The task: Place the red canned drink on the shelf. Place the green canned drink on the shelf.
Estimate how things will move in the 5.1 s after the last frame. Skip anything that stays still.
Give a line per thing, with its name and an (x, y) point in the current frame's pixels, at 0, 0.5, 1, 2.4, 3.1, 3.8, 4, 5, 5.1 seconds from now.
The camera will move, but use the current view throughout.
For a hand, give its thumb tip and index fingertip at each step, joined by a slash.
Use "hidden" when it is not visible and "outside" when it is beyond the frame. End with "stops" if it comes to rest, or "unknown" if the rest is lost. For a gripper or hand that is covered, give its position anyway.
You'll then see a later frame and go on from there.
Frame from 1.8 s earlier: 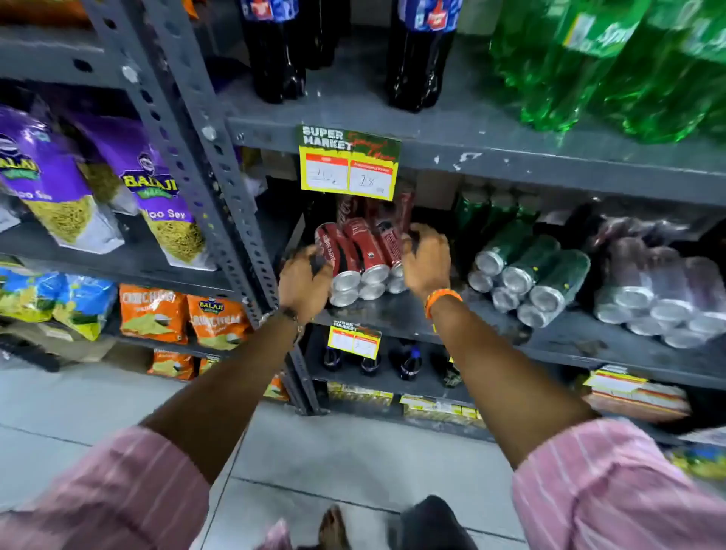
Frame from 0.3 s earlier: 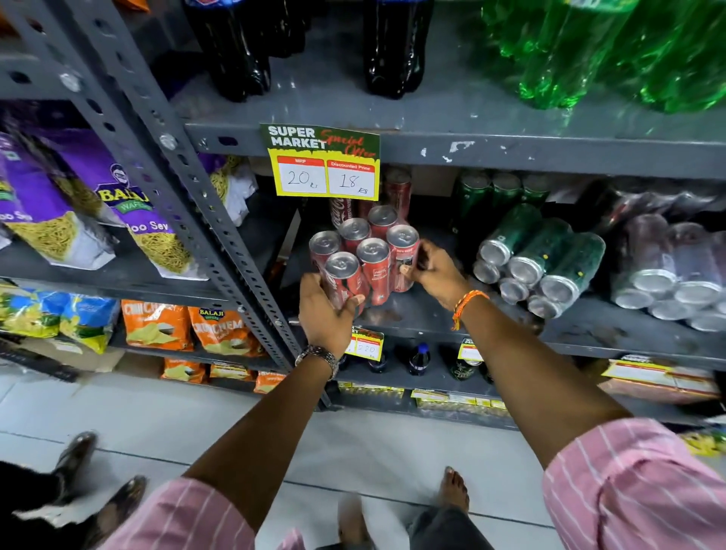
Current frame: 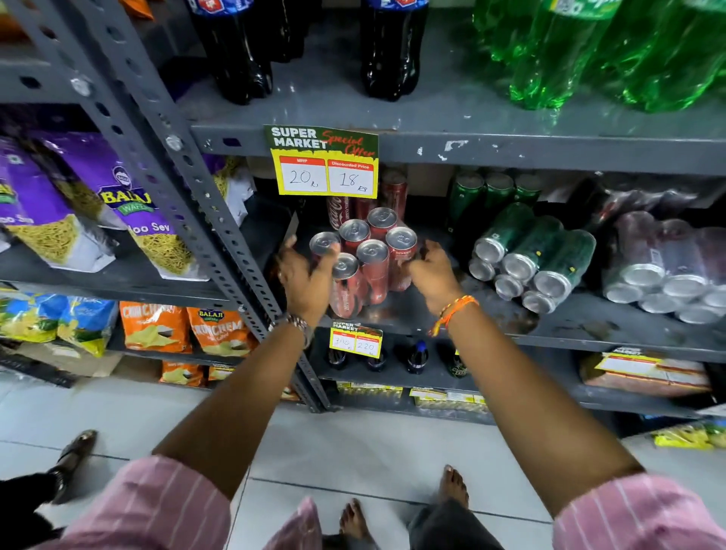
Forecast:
red Coca-Cola can six-pack: (365, 259) (372, 256) (368, 265) (332, 266) stops
left hand: (340, 247)/(303, 240) (332, 238)/(341, 245) (334, 195)/(339, 209) (428, 227)/(411, 215) (528, 232)/(493, 237) (505, 283)/(477, 257) (499, 295)/(474, 268) (502, 255)/(492, 249) (499, 258)/(491, 250)
right hand: (394, 260)/(407, 247) (385, 245)/(415, 234) (381, 238)/(388, 230) (518, 235)/(525, 225) (558, 240)/(570, 258) (552, 278)/(582, 257) (538, 301)/(572, 273) (557, 260)/(567, 237) (557, 257)/(563, 234)

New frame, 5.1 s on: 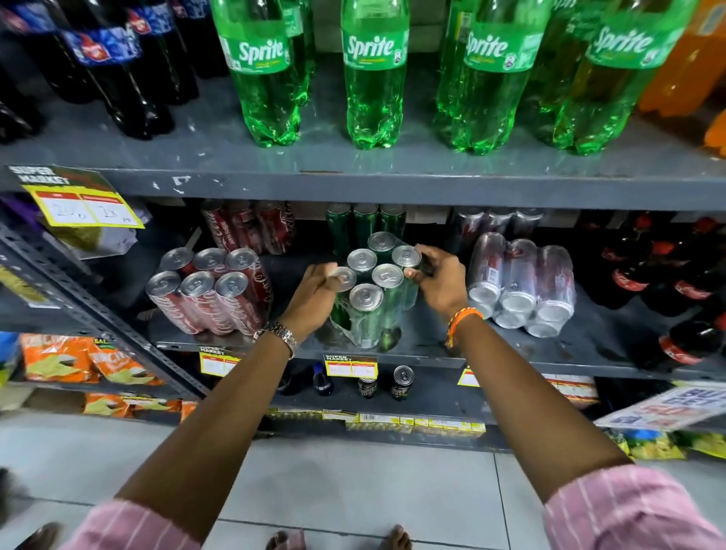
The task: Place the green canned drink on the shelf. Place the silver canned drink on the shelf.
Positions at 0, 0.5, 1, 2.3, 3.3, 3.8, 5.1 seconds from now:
green Sprite can six-pack: (375, 287) (374, 285) (372, 285) (356, 286) (381, 287) stops
left hand: (335, 281)/(337, 272) (387, 244)/(394, 239) (382, 235)/(388, 236) (308, 277)/(312, 271) (508, 258)/(504, 269) (499, 281)/(485, 262) (499, 272)/(503, 277)
right hand: (405, 277)/(414, 255) (348, 306)/(379, 300) (359, 305)/(383, 286) (411, 265)/(402, 249) (551, 259)/(569, 279) (548, 276)/(564, 276) (561, 262)/(552, 254)

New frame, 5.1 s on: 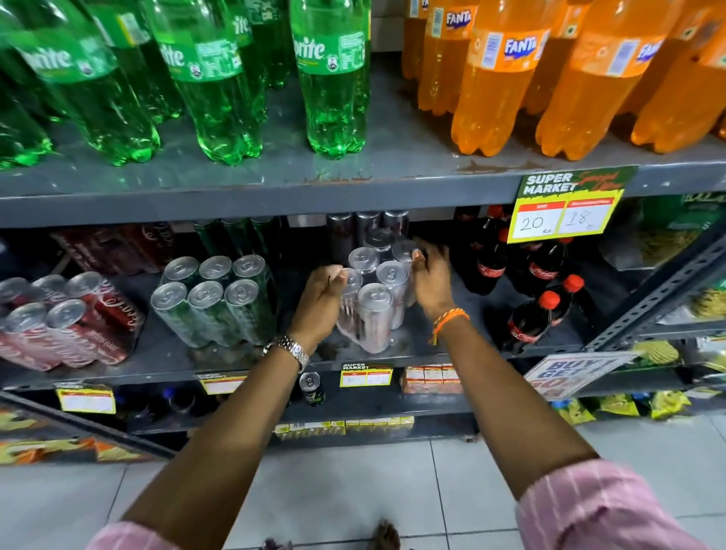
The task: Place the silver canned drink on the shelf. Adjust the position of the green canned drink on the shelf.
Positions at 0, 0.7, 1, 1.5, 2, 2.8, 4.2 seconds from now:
silver Diet Coke can six-pack: (377, 290) (376, 291) (375, 289) (373, 309) (372, 287) (381, 298) (391, 298)
left hand: (343, 274)/(353, 277) (389, 228)/(385, 242) (383, 229)/(381, 239) (330, 284)/(336, 287) (346, 317)/(332, 297) (354, 333)/(336, 318) (194, 331)/(172, 312)
right hand: (416, 257)/(413, 249) (389, 285)/(402, 282) (359, 304)/(387, 285) (417, 296)/(420, 277) (390, 309)/(409, 293) (408, 311)/(419, 299) (237, 326)/(259, 309)

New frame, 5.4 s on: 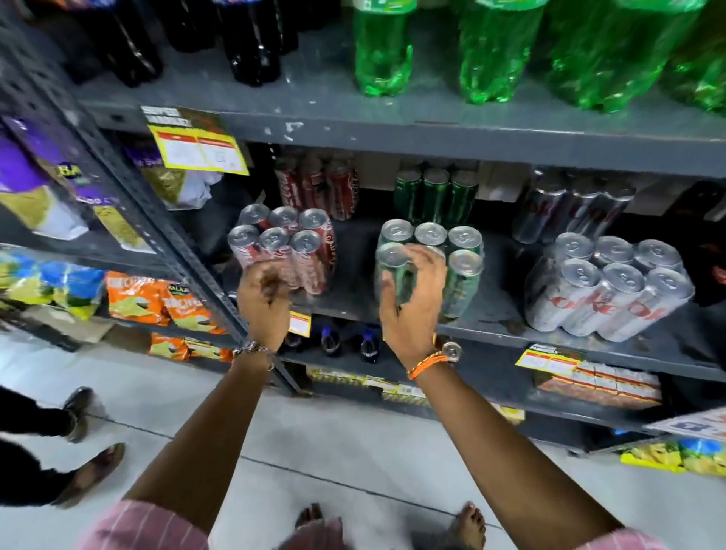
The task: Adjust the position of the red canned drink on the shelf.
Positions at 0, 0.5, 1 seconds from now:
left hand: (283, 285)/(282, 269) (252, 268)/(249, 254) (249, 271)/(247, 253)
right hand: (391, 272)/(404, 250) (307, 274)/(318, 264) (308, 278)/(316, 269)

